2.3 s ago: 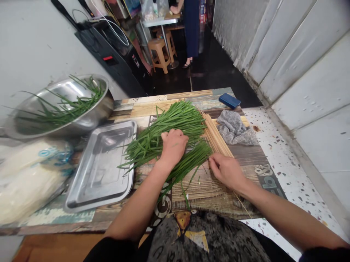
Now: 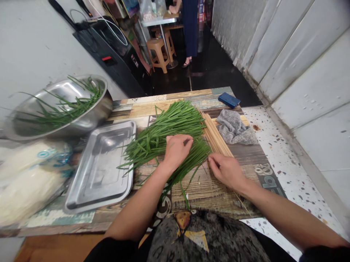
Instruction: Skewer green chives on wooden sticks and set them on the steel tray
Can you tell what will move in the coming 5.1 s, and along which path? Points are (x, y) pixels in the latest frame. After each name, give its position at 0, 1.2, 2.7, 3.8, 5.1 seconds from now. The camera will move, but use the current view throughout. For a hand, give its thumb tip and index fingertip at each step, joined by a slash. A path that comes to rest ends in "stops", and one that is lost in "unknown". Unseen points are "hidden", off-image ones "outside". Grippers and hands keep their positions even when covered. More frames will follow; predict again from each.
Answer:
left hand: (191, 140)/(194, 141) (190, 140)/(194, 140) (191, 139)/(193, 142) (194, 140)/(196, 143) (184, 146)/(190, 142)

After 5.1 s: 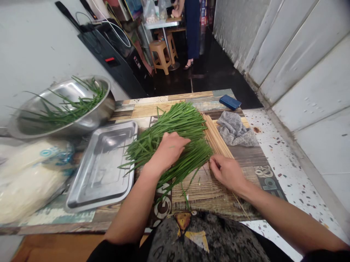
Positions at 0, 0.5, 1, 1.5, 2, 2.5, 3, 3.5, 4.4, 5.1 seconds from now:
left hand: (186, 147)/(191, 143) (178, 137)/(181, 133) (189, 140)/(194, 136) (191, 139)/(193, 138) (194, 141)/(197, 139) (195, 142)/(200, 143) (198, 143)/(198, 144) (193, 143)/(178, 149) (189, 148)/(190, 144) (190, 141)/(191, 142)
right hand: (212, 161)/(212, 165) (212, 161)/(211, 164) (212, 161)/(212, 164) (212, 161)/(212, 164) (212, 161)/(211, 164) (212, 160)/(211, 163) (210, 160)/(205, 159) (211, 162)/(203, 162) (213, 162)/(213, 168) (214, 162)/(215, 168)

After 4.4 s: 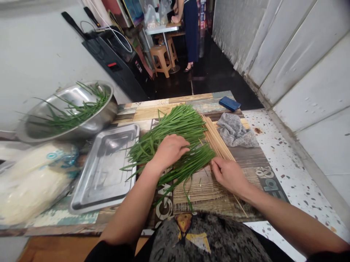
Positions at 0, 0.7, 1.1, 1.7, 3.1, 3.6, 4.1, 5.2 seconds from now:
left hand: (189, 149)/(190, 146) (190, 142)/(191, 143) (195, 146)/(194, 148) (193, 141)/(195, 140) (197, 141)/(199, 140) (192, 143)/(193, 144) (194, 141)/(194, 142) (194, 140)/(197, 142)

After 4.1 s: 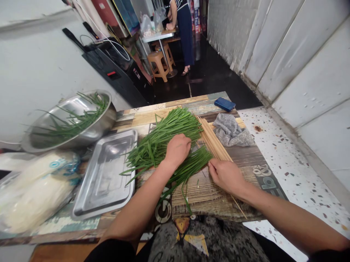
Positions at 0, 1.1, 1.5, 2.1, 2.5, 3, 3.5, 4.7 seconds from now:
left hand: (190, 143)/(191, 144) (190, 142)/(193, 144) (192, 144)/(196, 143) (188, 146)/(187, 147) (187, 141)/(187, 142) (188, 139)/(188, 141) (190, 141)/(192, 141) (185, 147)/(183, 149)

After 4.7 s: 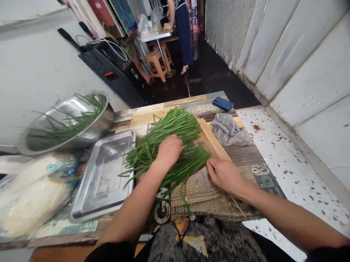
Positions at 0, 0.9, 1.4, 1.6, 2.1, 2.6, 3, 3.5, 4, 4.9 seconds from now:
left hand: (183, 147)/(181, 149) (182, 146)/(183, 148) (187, 141)/(189, 141) (188, 141)/(189, 141) (189, 141)/(191, 140) (183, 144)/(185, 144) (185, 144)/(184, 146) (187, 144)/(188, 144) (186, 140)/(188, 141) (190, 140)/(192, 143)

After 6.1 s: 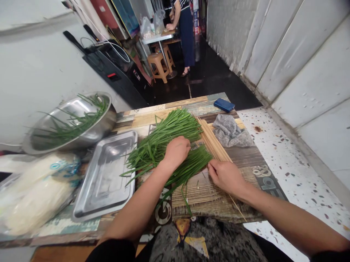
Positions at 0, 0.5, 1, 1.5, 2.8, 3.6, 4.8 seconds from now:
left hand: (188, 148)/(189, 149) (190, 146)/(190, 147) (188, 147)/(189, 142) (191, 142)/(191, 145) (190, 149)/(189, 149) (191, 144)/(192, 143) (193, 145)/(194, 143)

